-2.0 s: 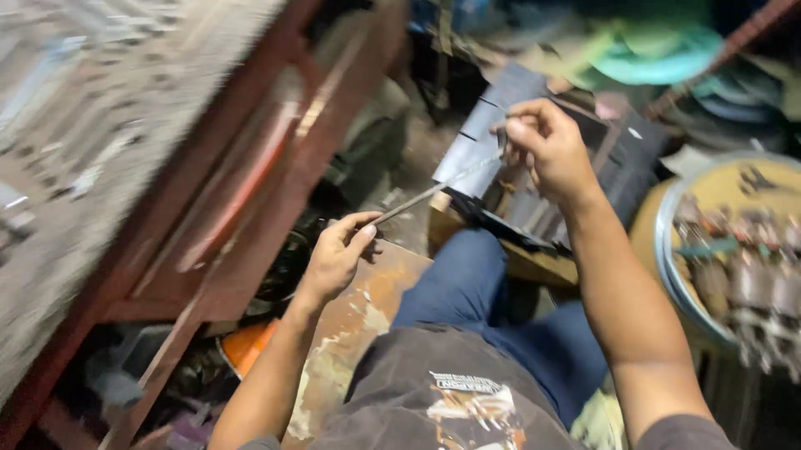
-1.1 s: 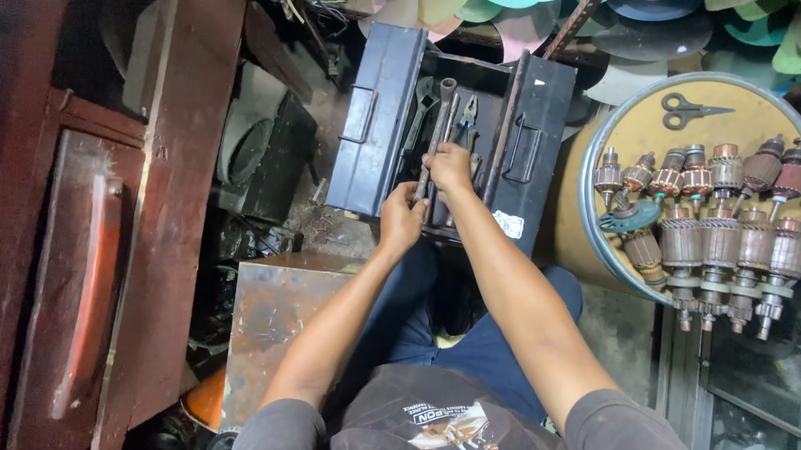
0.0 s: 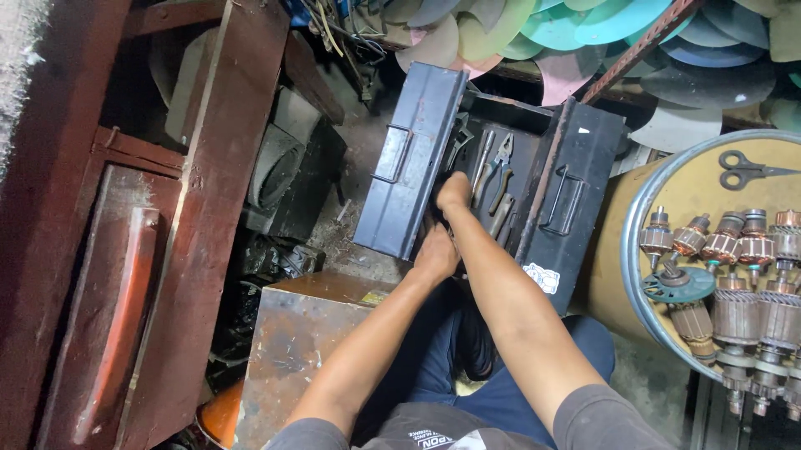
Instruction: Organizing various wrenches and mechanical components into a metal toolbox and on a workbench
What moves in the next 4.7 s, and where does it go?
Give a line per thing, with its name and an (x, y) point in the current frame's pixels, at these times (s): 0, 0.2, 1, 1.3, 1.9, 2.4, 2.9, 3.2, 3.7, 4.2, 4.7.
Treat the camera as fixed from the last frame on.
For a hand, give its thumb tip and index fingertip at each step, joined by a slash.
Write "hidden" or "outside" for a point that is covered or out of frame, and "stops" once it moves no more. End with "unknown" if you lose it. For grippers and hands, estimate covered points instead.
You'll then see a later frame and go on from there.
long tarnished ring wrench: hidden hidden hidden hidden outside outside outside outside outside outside (266, 389)
left hand: (455, 240)/(441, 227) (459, 245)/(441, 227) (430, 241)/(424, 220) (339, 265)/(332, 243) outside outside outside outside outside outside outside
right hand: (444, 184)/(441, 180) (440, 185)/(439, 181) (430, 171)/(436, 161) (332, 214)/(333, 194) outside outside outside outside outside outside (345, 429)/(320, 385)

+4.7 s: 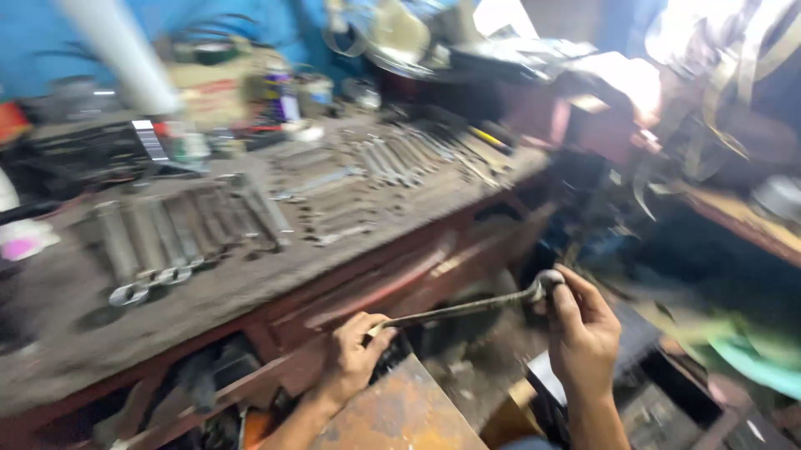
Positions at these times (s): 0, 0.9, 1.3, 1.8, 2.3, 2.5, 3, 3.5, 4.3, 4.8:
long tarnished ring wrench: (457, 310) (612, 347) (606, 337) (591, 344) (587, 349) (587, 349) (586, 353) (587, 347) hidden hidden
left hand: (390, 334)/(391, 326) (588, 366)/(580, 373) (589, 363)/(587, 347) (582, 377)/(577, 372) (573, 392)/(568, 385) (574, 390)/(569, 383) (569, 404)/(564, 391) (568, 391)/(570, 382) (500, 273)/(499, 263) (305, 268)/(299, 258)
right hand: (562, 292)/(559, 271) (605, 346)/(614, 347) (600, 339)/(607, 339) (592, 351)/(593, 348) (594, 351)/(598, 347) (597, 351)/(601, 347) (599, 354)/(596, 350) (597, 351)/(601, 349) (522, 263)/(523, 252) (363, 272)/(356, 255)

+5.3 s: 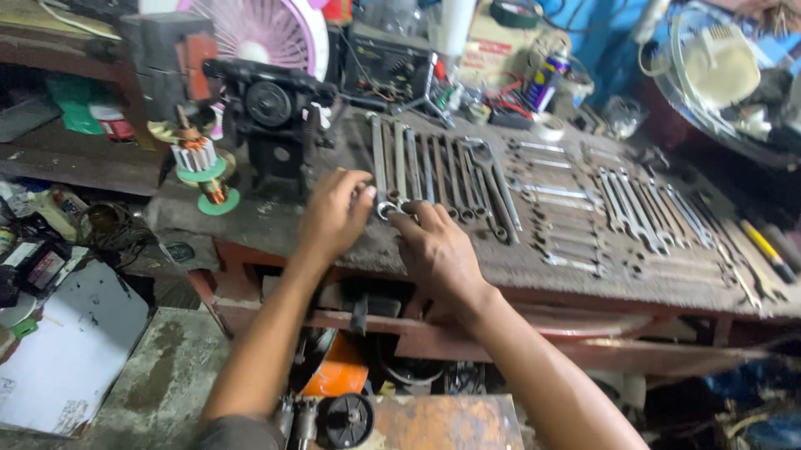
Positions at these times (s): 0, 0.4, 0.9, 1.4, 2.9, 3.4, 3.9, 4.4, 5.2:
shiny chrome ring wrench: (379, 164) (377, 168) (381, 174) (385, 208) outside outside outside outside outside
left hand: (373, 192)/(370, 181) (366, 204)/(377, 192) (371, 218)/(380, 193) (368, 199)/(380, 173) outside outside outside outside outside
right hand: (401, 240)/(390, 221) (382, 224)/(385, 224) (389, 224)/(390, 220) (407, 268)/(405, 255) outside outside outside outside outside

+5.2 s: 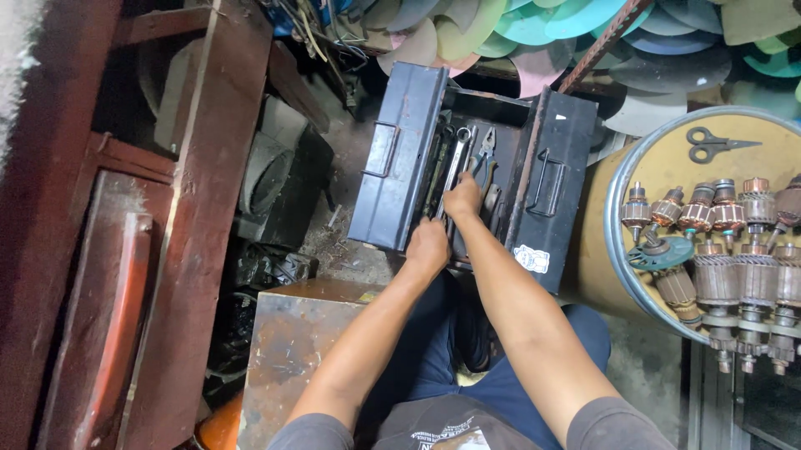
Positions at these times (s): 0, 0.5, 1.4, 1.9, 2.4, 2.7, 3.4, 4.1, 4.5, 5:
shiny chrome ring wrench: (452, 176) (462, 162) stops
slim brownish ring wrench: outside outside outside outside outside outside (197, 364) (424, 193) (449, 174) (452, 162)
left hand: (439, 234)/(436, 233) (410, 225)/(401, 213) outside outside outside outside outside (413, 270)/(409, 255) (452, 229)/(442, 216) (457, 217)/(452, 211)
right hand: (450, 191)/(458, 176) (408, 175)/(410, 159) outside outside outside outside outside (428, 203)/(436, 190) (450, 183)/(453, 176) (461, 174)/(457, 168)

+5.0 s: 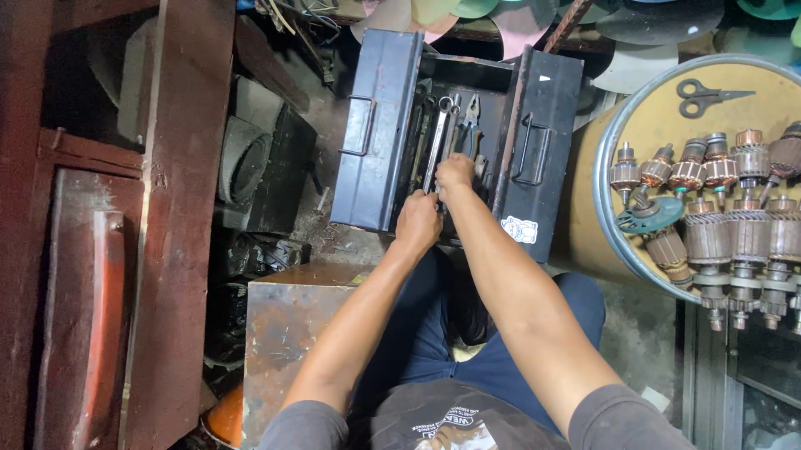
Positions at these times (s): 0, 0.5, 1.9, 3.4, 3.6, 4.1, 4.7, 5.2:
dull gray ring wrench: outside outside outside outside outside outside outside (331, 322)
left hand: (441, 212)/(435, 206) (430, 212)/(434, 207) (435, 221)/(430, 206) outside outside outside outside (293, 434)/(270, 417)
right hand: (444, 164)/(440, 158) (450, 173)/(449, 163) (434, 163)/(444, 153) outside outside outside outside (367, 265)/(347, 243)

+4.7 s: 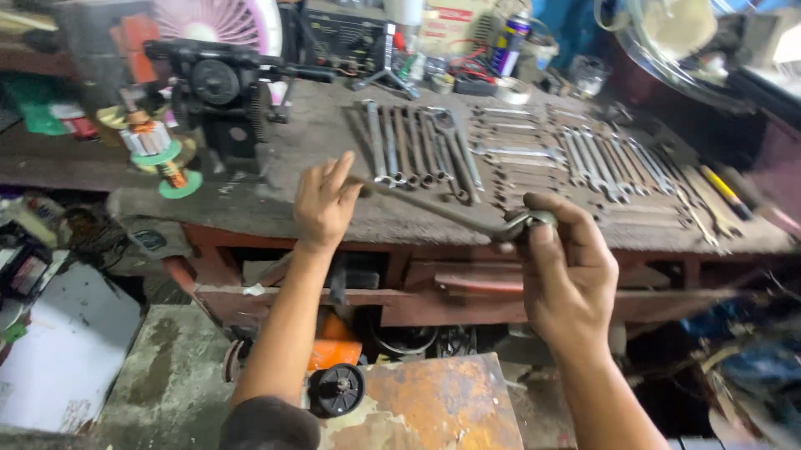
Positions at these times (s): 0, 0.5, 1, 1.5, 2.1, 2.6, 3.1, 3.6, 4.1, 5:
dull gray ring wrench: (438, 210) (707, 446) outside outside outside outside outside hidden hidden hidden
left hand: (362, 181)/(353, 152) (604, 429)/(611, 406) outside outside outside outside outside (778, 438)/(788, 423) (548, 239)/(548, 224) (387, 196)/(389, 181)
right hand: (542, 231)/(534, 204) outside outside outside outside outside outside outside (608, 291)/(616, 274) (405, 215)/(402, 202)

